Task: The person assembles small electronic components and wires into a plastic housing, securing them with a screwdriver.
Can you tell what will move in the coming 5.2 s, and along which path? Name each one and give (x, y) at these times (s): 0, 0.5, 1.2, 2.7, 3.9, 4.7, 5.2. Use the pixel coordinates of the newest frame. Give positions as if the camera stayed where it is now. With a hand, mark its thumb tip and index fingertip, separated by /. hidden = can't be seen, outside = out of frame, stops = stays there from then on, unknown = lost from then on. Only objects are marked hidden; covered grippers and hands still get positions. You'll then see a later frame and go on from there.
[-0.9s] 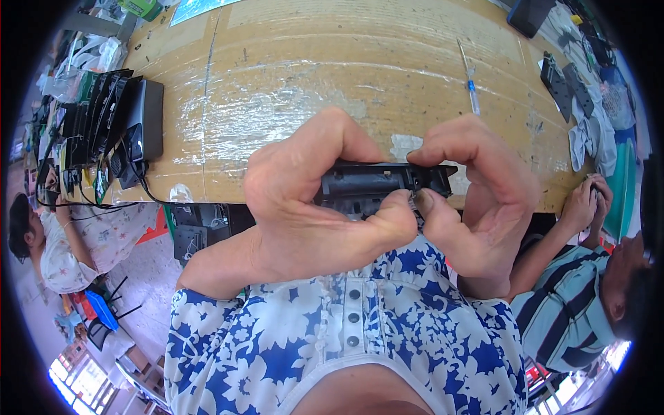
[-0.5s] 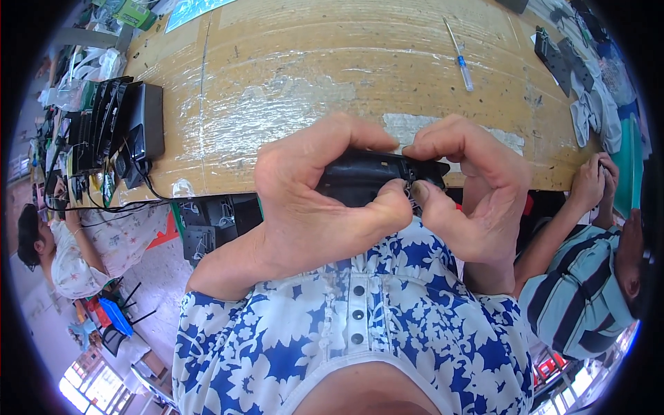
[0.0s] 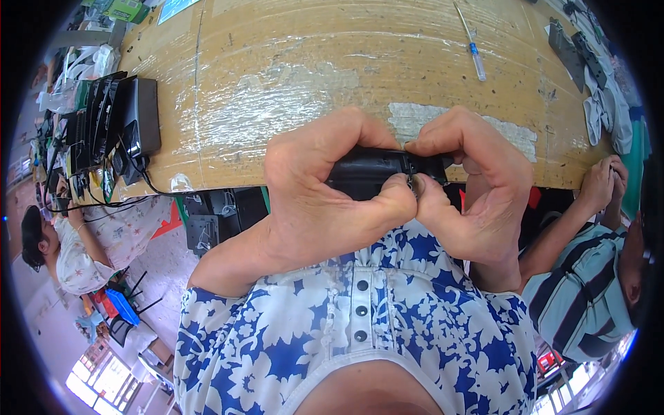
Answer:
black plastic housing with white wires: (376, 170) (376, 163) (375, 149) (389, 218) (387, 226) (365, 199) (366, 178)
left hand: (396, 175)/(385, 160) (391, 167)/(378, 153) (389, 153)/(370, 137) (380, 193)/(403, 154) (377, 181)/(405, 141) (357, 165)/(376, 126) (347, 156)/(359, 109)
right hand: (432, 183)/(426, 159) (420, 169)/(424, 152) (414, 156)/(412, 136) (415, 176)/(405, 138) (413, 164)/(402, 136) (406, 141)/(396, 106) (392, 136)/(399, 86)

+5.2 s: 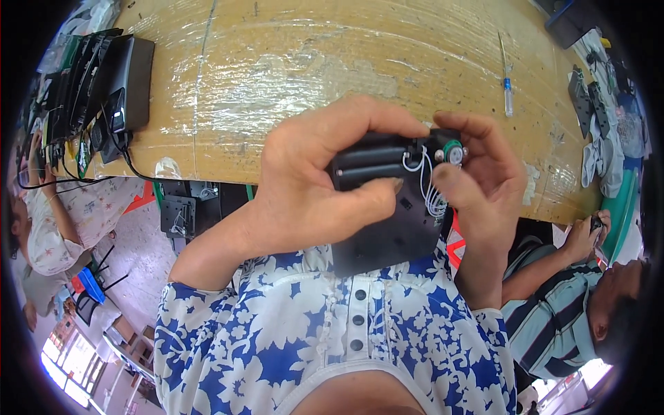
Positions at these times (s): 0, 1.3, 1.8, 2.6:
black plastic housing with white wires: (399, 205) (389, 198) (383, 200) (384, 200)
small blue-handled screwdriver: (506, 81) (507, 80) (518, 131) (476, 156)
left hand: (383, 179)/(408, 132) (394, 167)/(401, 126) (391, 165)/(402, 130) (398, 169)/(407, 131)
right hand: (434, 168)/(446, 114) (501, 91)/(517, 93) (527, 126)/(515, 121) (480, 165)/(463, 138)

